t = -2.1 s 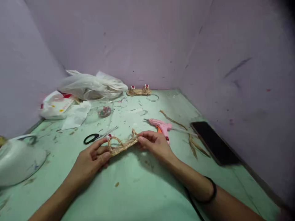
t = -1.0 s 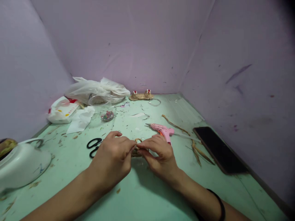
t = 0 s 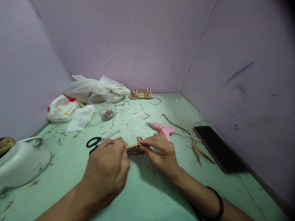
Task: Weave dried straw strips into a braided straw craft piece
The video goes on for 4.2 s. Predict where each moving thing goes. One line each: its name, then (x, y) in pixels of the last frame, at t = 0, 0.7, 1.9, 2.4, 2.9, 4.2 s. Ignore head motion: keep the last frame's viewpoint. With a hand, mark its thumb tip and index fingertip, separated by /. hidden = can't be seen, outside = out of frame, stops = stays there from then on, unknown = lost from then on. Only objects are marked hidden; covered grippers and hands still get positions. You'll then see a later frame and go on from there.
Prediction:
woven straw sandal with beads: (133, 149) (126, 154) (129, 159) stops
left hand: (123, 152)/(123, 160) (119, 148)/(118, 161) (120, 178)/(120, 182) (118, 179)/(117, 182) (114, 164)/(117, 172) (135, 142)/(126, 149)
right hand: (142, 146)/(139, 144) (130, 197)/(130, 187) (144, 163)/(142, 164) (146, 164)/(142, 165) (140, 149)/(141, 153) (139, 163)/(136, 165)

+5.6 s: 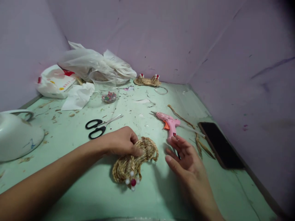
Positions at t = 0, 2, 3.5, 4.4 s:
woven straw sandal with beads: (135, 161) (169, 91) (171, 85) (171, 85)
left hand: (142, 154)/(135, 154) (108, 124)/(108, 122) (114, 131)/(117, 137) (112, 127)/(113, 133)
right hand: (169, 154)/(176, 139) (168, 104)/(174, 84) unknown

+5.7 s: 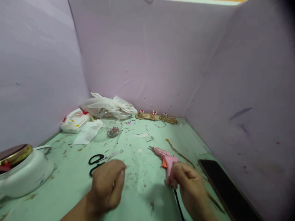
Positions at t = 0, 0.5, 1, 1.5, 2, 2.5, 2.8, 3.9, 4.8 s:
pink hot glue gun: (166, 158) (166, 158) (166, 158) (161, 150) (174, 132) stops
clear plastic cup of beads: (113, 128) (113, 128) (113, 128) (136, 117) (173, 113) (175, 116) (172, 120) stops
left hand: (121, 170)/(125, 168) (102, 159)/(103, 159) (102, 135)/(93, 123) (137, 117)/(133, 117) (177, 114)/(172, 114) (175, 119)/(174, 110) (164, 125)/(165, 120) (91, 152)/(93, 152) unknown

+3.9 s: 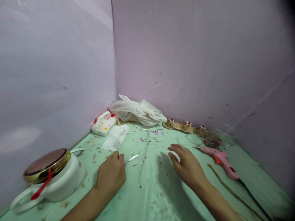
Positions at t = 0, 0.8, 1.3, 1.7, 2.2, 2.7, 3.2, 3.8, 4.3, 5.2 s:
white plastic bag: (137, 112) (138, 109) (134, 102) (136, 101) (136, 102) (134, 113) (135, 115) stops
large bundle of dried straw strips: hidden hidden (143, 118) (144, 118) (146, 118) (145, 154) (110, 164) (125, 172) (126, 169) (125, 189)
right hand: (172, 153)/(168, 149) (148, 116)/(146, 113) (151, 106)/(150, 105) (151, 103)/(151, 100) (151, 104)/(151, 101) (150, 122)/(147, 120) (160, 150)/(157, 146) (247, 203)/(244, 195) (217, 209)/(211, 201) (205, 215)/(200, 206)

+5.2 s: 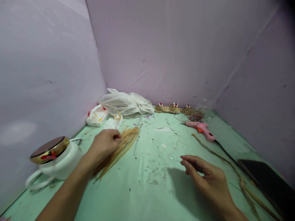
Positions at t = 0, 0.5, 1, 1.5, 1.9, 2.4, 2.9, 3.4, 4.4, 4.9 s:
small bunch of dried straw strips: hidden hidden hidden (156, 179) (164, 185) (160, 182) (162, 187) (162, 192) (161, 187) (165, 189)
long bent straw strip: hidden hidden hidden hidden hidden (144, 182) (156, 189) (156, 191) (148, 179) (146, 176)
left hand: (121, 139)/(120, 142) (119, 144)/(119, 148) (125, 140)/(122, 144) (160, 169)/(153, 172) (131, 145)/(129, 148) (155, 160)/(150, 166) (162, 168)/(154, 173) (161, 167)/(155, 172) (157, 168)/(154, 163) (159, 163)/(149, 169)
right hand: (183, 163)/(181, 160) (179, 163)/(177, 162) (162, 156)/(160, 157) (167, 152)/(162, 151) (166, 152)/(166, 158) (163, 154)/(160, 154) (164, 155)/(157, 157) (164, 156)/(158, 158) (166, 156)/(166, 154) (165, 155)/(164, 152)

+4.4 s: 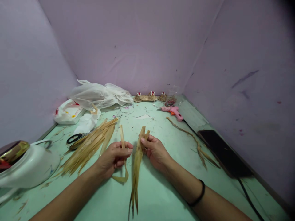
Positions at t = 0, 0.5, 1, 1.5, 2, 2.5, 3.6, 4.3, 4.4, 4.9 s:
small bunch of dried straw strips: (137, 166) (141, 166) (137, 164) (140, 167) (139, 167) (139, 169) (143, 177) stops
long bent straw strip: (125, 163) (123, 161) (125, 163) (130, 164) (131, 171) (133, 172) (121, 173) (99, 168) (96, 165) (110, 172)
left hand: (132, 151)/(131, 148) (134, 147)/(127, 154) (139, 154)/(130, 161) (136, 149)/(136, 156) (138, 154)/(132, 165) (138, 150)/(133, 163) (129, 144)/(125, 145) (123, 141)/(114, 142) (119, 139)/(110, 139) (126, 139)/(118, 147)
right hand: (140, 139)/(141, 138) (140, 139)/(140, 137) (141, 137)/(136, 136) (143, 136)/(138, 136) (140, 138)/(136, 138) (139, 141)/(134, 140) (135, 148)/(133, 142) (136, 147)/(133, 144) (137, 146)/(133, 143) (134, 146)/(132, 141)

